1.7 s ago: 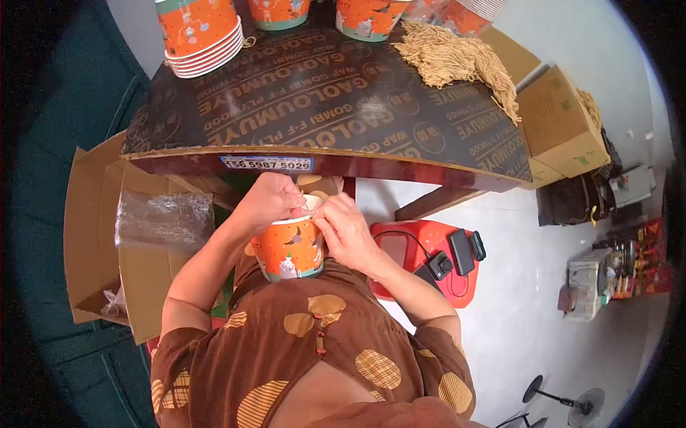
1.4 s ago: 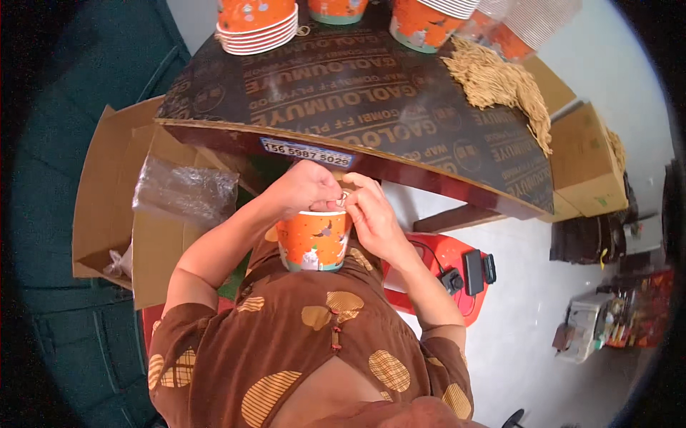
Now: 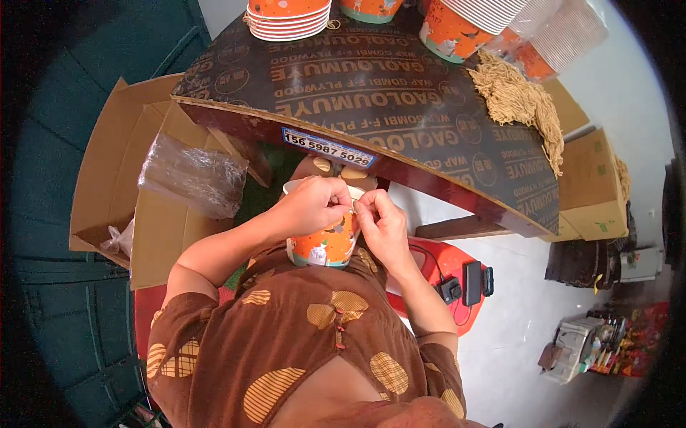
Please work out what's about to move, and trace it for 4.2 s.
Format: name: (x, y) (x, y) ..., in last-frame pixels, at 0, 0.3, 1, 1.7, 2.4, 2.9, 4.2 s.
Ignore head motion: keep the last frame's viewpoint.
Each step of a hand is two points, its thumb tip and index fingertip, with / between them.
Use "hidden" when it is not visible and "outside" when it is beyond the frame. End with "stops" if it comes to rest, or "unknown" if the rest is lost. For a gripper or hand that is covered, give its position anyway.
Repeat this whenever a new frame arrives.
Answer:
right hand: (357, 205)/(363, 205) (358, 204)/(363, 204) (359, 213)/(363, 209) (358, 207)/(359, 207) (361, 206)/(357, 210) (361, 204)/(357, 211) (368, 229)/(365, 227)

